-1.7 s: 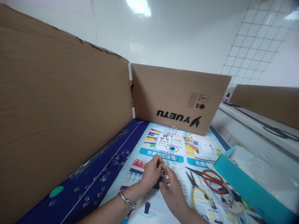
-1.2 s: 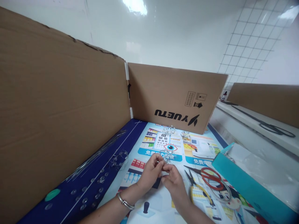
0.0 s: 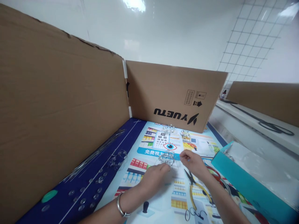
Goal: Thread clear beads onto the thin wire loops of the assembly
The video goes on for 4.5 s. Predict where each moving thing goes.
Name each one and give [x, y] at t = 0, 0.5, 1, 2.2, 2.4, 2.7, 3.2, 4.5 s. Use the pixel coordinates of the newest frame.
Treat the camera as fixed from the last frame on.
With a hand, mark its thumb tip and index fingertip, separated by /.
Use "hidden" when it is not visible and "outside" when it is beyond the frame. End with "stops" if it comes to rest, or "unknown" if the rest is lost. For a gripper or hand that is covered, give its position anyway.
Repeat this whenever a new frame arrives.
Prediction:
wire loop assembly with clear beads: [167, 159] [168, 162] [171, 169] [170, 171] [171, 172] [170, 169] [169, 169] [170, 167]
black elastic loop: [188, 215] [188, 215] [188, 215] [183, 209] [182, 208] [168, 183] [171, 171] [171, 169]
left hand: [162, 174]/[169, 173] [164, 174]/[171, 175] [165, 172]/[171, 175] [162, 168]/[162, 168] [163, 166]/[162, 167] [164, 166]/[164, 167] [168, 165]/[164, 168] [165, 171]/[170, 172]
right hand: [182, 160]/[180, 158] [174, 157]/[169, 153] [173, 157]/[171, 151] [190, 218]/[188, 219] [187, 209]/[186, 209] [173, 182]/[171, 184] [177, 170]/[171, 166] [176, 172]/[174, 176]

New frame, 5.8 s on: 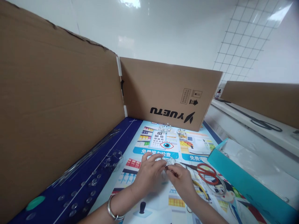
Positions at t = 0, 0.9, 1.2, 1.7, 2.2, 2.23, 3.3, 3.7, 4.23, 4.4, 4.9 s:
wire loop assembly with clear beads: [168, 166] [168, 167] [168, 168] [168, 169] [167, 169] [166, 169] [167, 169] [167, 172] [166, 167] [165, 164] [158, 160]
black elastic loop: [167, 168] [167, 168] [168, 169] [169, 167] [168, 163] [167, 164] [167, 174] [167, 169] [168, 173] stops
left hand: [164, 165]/[168, 165] [161, 167]/[163, 168] [162, 168]/[164, 170] [161, 169]/[164, 172] [156, 164]/[160, 165] [156, 164]/[160, 165] [166, 168]/[163, 167] [166, 167]/[163, 167] [163, 168]/[164, 168] [162, 169]/[166, 169] [163, 170]/[166, 173]
right hand: [171, 171]/[168, 177] [169, 169]/[166, 172] [170, 168]/[169, 171] [173, 169]/[171, 173] [176, 165]/[176, 169] [176, 167]/[175, 171] [169, 172]/[168, 177] [171, 168]/[171, 175] [171, 167]/[170, 170] [171, 168]/[170, 169] [171, 167]/[170, 167]

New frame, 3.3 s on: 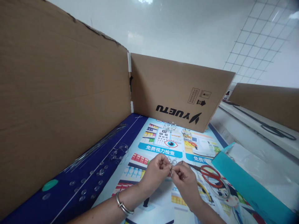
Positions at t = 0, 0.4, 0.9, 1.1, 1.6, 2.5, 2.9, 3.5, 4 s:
wire loop assembly with clear beads: [172, 167] [172, 170] [171, 165] [170, 162] [163, 158] [163, 158] [165, 159] [155, 161] [156, 161]
black elastic loop: [171, 172] [172, 167] [173, 171] [171, 171] [172, 170] [169, 169] [174, 164] stops
left hand: [171, 166]/[168, 165] [171, 165]/[168, 164] [168, 166]/[169, 166] [167, 166]/[170, 167] [168, 168]/[170, 171] [166, 168]/[168, 167] [158, 154]/[162, 151] [145, 154]/[146, 157] [149, 156]/[153, 157]
right hand: [174, 170]/[173, 175] [176, 167]/[176, 173] [176, 166]/[175, 169] [175, 167]/[175, 168] [176, 165]/[175, 166] [171, 170]/[169, 172] [175, 165]/[174, 167] stops

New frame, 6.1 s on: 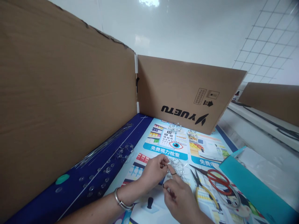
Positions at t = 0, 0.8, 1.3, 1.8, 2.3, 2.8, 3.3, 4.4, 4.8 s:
black elastic loop: [172, 175] [170, 177] [178, 171] [174, 168] [181, 166] [181, 166] [180, 165] hidden hidden
left hand: [165, 167]/[169, 164] [169, 163]/[167, 162] [169, 163]/[167, 163] [172, 167]/[170, 166] [173, 170]/[173, 168] [167, 171]/[175, 172] [171, 170]/[172, 174] [170, 170]/[176, 169] [171, 171]/[175, 173]
right hand: [168, 191]/[167, 194] [169, 190]/[165, 191] [177, 180]/[173, 180] [179, 171]/[175, 173] [179, 173]/[174, 173] [178, 173]/[176, 174] [178, 175]/[176, 175] [178, 177]/[178, 177] [178, 179]/[177, 179]

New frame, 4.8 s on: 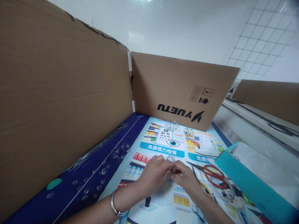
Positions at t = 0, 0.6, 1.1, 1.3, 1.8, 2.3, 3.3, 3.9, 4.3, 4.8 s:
wire loop assembly with clear beads: [171, 161] [172, 163] [172, 162] [172, 162] [171, 163] [171, 163] [171, 164] [171, 163] [171, 167] [170, 163]
black elastic loop: hidden [172, 171] [172, 172] [172, 172] hidden hidden hidden hidden [171, 167] [174, 164]
right hand: [175, 176]/[175, 176] [175, 173]/[174, 172] [175, 174]/[172, 173] [175, 174]/[171, 173] [176, 170]/[174, 176] [175, 170]/[176, 178] [176, 174]/[173, 176] [174, 169]/[172, 173] [179, 165]/[176, 165] [172, 180]/[169, 176]

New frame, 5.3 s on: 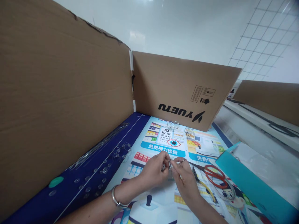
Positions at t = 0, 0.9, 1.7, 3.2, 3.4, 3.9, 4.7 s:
wire loop assembly with clear beads: [171, 166] [171, 163] [176, 167] [172, 168] [172, 168] [173, 174] [175, 167]
black elastic loop: [178, 162] [181, 158] [174, 167] [178, 168] [176, 169] [173, 168] [178, 171]
left hand: [165, 168]/[170, 161] [168, 178]/[174, 177] [171, 169]/[168, 162] [163, 167]/[167, 171] [163, 168]/[167, 171] [172, 171]/[175, 172] [171, 175]/[169, 179]
right hand: [174, 171]/[169, 163] [177, 162]/[174, 160] [174, 171]/[171, 165] [183, 168]/[182, 171] [184, 168]/[184, 172] [178, 170]/[177, 171] [172, 185]/[171, 190]

